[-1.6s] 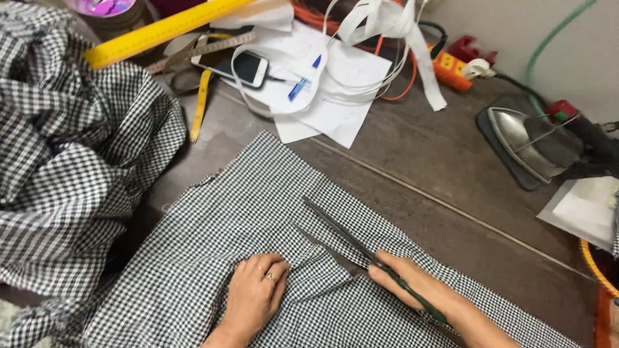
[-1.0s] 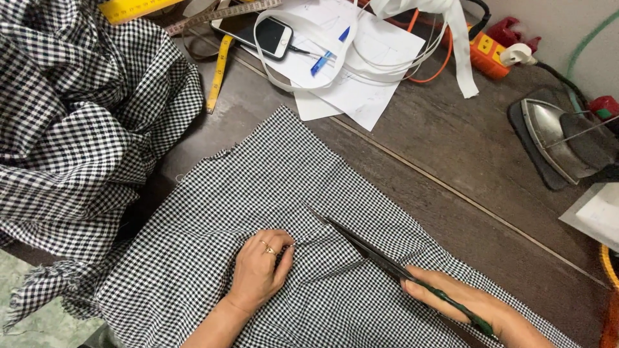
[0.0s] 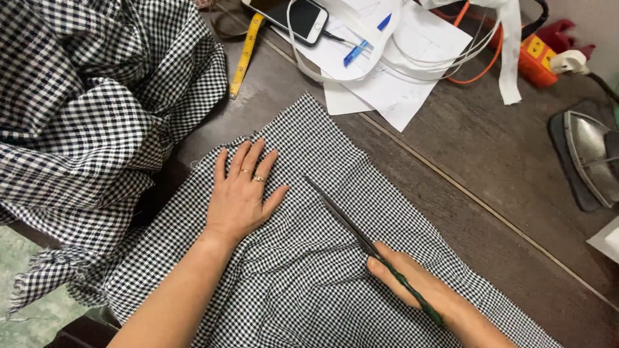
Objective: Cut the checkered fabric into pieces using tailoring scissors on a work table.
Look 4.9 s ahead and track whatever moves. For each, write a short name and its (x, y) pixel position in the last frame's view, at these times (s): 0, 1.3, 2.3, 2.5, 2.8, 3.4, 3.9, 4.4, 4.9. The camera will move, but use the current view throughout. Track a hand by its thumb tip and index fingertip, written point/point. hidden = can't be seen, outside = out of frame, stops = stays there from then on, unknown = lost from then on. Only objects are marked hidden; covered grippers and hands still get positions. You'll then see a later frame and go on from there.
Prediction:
green-handled tailoring scissors: (369, 247) (373, 253) (363, 240) (362, 238) (362, 237) (354, 226) (351, 223) (340, 210) (340, 210)
left hand: (287, 187)/(274, 151) (286, 187)/(291, 157) (285, 186)/(283, 151) (285, 186)/(283, 151) (286, 185)/(283, 151) (286, 185)/(272, 145) (286, 185)/(272, 146) (284, 183)/(261, 142) (285, 182)/(262, 143)
right hand: (366, 262)/(354, 263) (369, 266)/(355, 272) (357, 253)/(360, 269) (356, 249)/(345, 263) (354, 248)/(353, 268) (347, 239)/(356, 256) (342, 234)/(360, 254) (328, 219)/(339, 239) (330, 218)/(338, 239)

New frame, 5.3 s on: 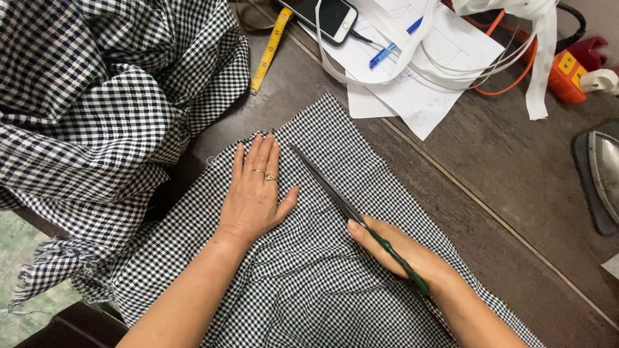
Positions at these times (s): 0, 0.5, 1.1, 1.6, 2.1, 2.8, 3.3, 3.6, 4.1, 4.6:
green-handled tailoring scissors: (357, 217) (343, 202) (343, 204) (432, 287) outside outside outside outside outside outside
large checkered fabric panel: (284, 261) (284, 261) (284, 261) (284, 261) (284, 261) (290, 282) (321, 302) (348, 319) outside outside
left hand: (299, 186)/(277, 143) (298, 186)/(277, 142) (299, 186)/(277, 143) (290, 190)/(273, 148) (319, 268)/(326, 240) (275, 214)/(266, 208) unknown
right hand: (340, 218)/(342, 243) (324, 204)/(334, 232) (326, 204)/(333, 234) (411, 293)/(419, 300) outside outside outside outside outside outside

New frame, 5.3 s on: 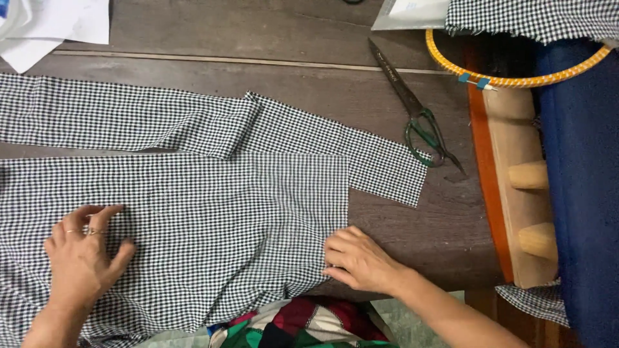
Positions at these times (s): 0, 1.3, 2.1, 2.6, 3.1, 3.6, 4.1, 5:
large checkered fabric panel: (174, 237) (231, 214) stops
long checkered fabric strip: (203, 124) (217, 130) (207, 132) (188, 191) (183, 191) (191, 189) (200, 201) (203, 198)
left hand: (131, 244)/(114, 206) (216, 118)/(208, 107) unknown
right hand: (323, 273)/(334, 265) (394, 157)/(397, 142) (364, 169)/(373, 163) (355, 176)/(361, 174) (346, 182)/(354, 168) (338, 193)/(343, 194) (342, 187)/(351, 199) (346, 172)/(355, 191)

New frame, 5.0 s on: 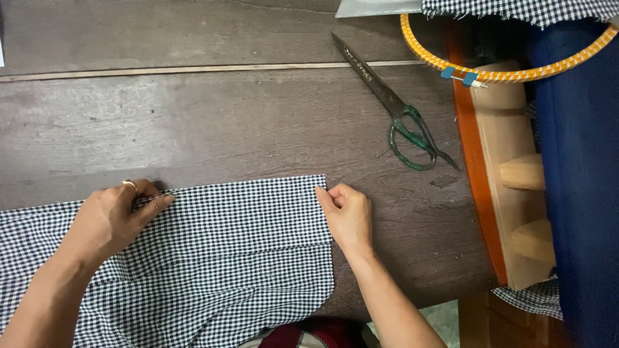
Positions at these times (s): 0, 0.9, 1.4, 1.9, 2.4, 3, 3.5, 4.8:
left hand: (170, 201)/(159, 203) (169, 195)/(155, 204) (191, 198)/(187, 177) (275, 220)/(292, 191) (277, 219)/(293, 191) (283, 224)/(294, 191) (285, 221)/(294, 190) (294, 243)/(290, 203)
right hand: (319, 189)/(331, 210) (317, 188)/(320, 186) (316, 189)/(322, 184) (322, 185)/(326, 175) (330, 189)/(322, 179) (333, 186)/(324, 177) (312, 211)/(302, 190) (331, 208)/(330, 183)

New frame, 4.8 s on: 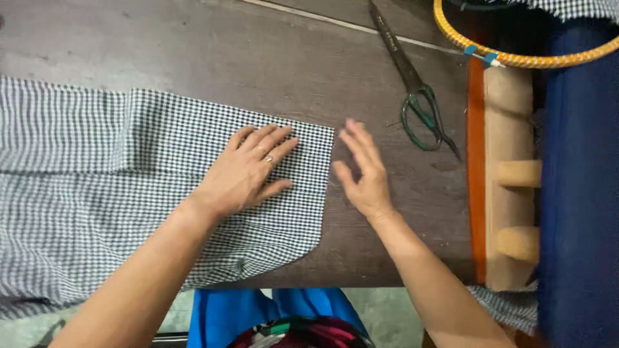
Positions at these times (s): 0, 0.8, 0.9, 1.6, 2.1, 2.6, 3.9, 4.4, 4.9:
green-handled tailoring scissors: (410, 79) (412, 80) (411, 83) (451, 208) (429, 208) (422, 203) stops
left hand: (291, 184)/(296, 144) (297, 188)/(294, 188) (297, 188)/(292, 188) (295, 189)/(292, 182) (297, 186)/(291, 183) (296, 186)/(291, 182) (293, 198)/(300, 184) (294, 200)/(304, 185) (275, 98)/(265, 100)
right hand: (333, 160)/(338, 132) (425, 125)/(428, 80) (424, 125)/(430, 83) (455, 217)/(442, 198) (443, 222)/(433, 197) (435, 217)/(425, 195) (423, 221)/(427, 219) (421, 221)/(435, 222) (420, 219)/(442, 222)

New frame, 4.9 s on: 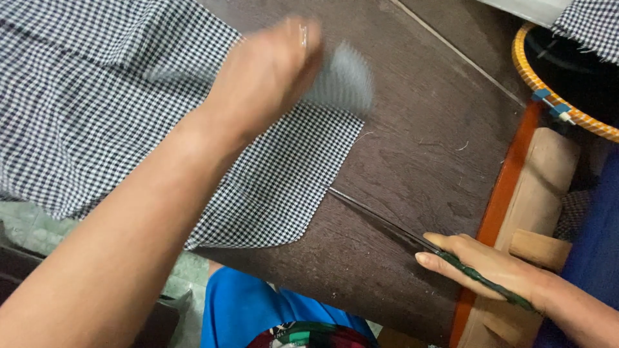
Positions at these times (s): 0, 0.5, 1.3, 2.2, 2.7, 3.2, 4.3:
green-handled tailoring scissors: (424, 244) (423, 248) (399, 233) (399, 237) (401, 236) (402, 235) (379, 218)
long checkered fabric strip: (164, 43) (179, 40) stops
left hand: (317, 54)/(304, 52) (277, 201)/(284, 179) (289, 213)/(293, 186) (277, 226)/(275, 196) (275, 224)/(275, 194) (275, 224)/(273, 193) (272, 223)/(266, 198)
right hand: (417, 258)/(438, 270) (414, 257)/(441, 270) (395, 246)/(408, 255) (398, 251)/(408, 266) (398, 249)/(419, 261) (397, 250)/(399, 245) (377, 232)/(392, 247)

